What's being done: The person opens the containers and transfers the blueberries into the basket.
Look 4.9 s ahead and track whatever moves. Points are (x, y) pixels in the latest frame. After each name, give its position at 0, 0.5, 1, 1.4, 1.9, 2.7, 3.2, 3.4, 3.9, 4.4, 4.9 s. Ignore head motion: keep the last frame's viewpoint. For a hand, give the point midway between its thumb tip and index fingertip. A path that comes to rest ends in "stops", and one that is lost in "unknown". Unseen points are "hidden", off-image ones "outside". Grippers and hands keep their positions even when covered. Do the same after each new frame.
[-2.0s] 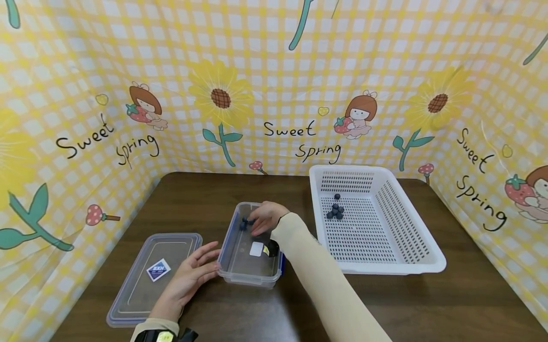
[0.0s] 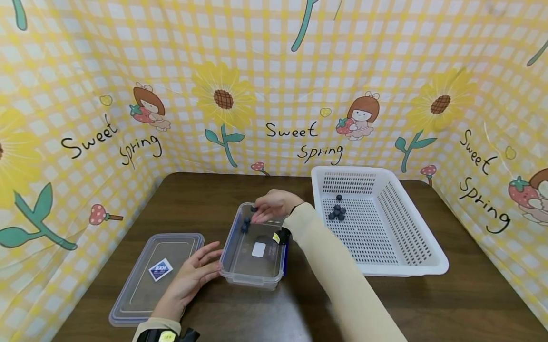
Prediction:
blueberry: (253, 209) (275, 187) (304, 175) (332, 181) (337, 197) (332, 199) stops
right hand: (244, 209) (265, 186) (295, 173) (321, 179) (326, 195) (319, 181) (284, 178) (268, 187) (248, 208) (242, 220) (236, 228)

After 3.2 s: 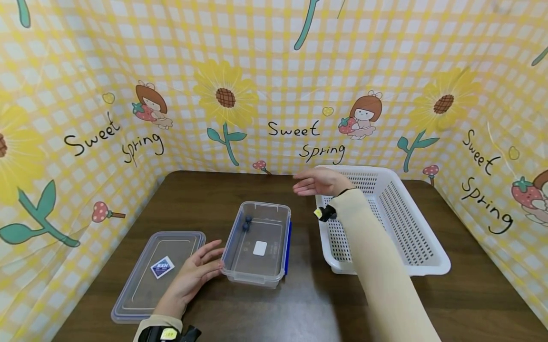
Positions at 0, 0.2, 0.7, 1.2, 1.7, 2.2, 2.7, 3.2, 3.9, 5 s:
blueberry: (246, 227) (246, 227) (246, 227) (246, 227) (245, 229) (245, 232) (246, 228) (260, 200) (312, 178) (329, 197)
right hand: (286, 177) (270, 186) (250, 206) (243, 219) (238, 227) (236, 229) (237, 225) (251, 198) (303, 175) (326, 198)

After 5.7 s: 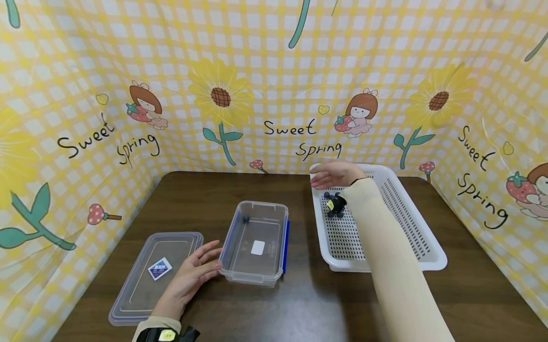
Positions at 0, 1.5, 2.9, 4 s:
blueberry: (246, 219) (246, 219) (247, 216) (320, 180)
right hand: (302, 172) (239, 217) (238, 213) (310, 178)

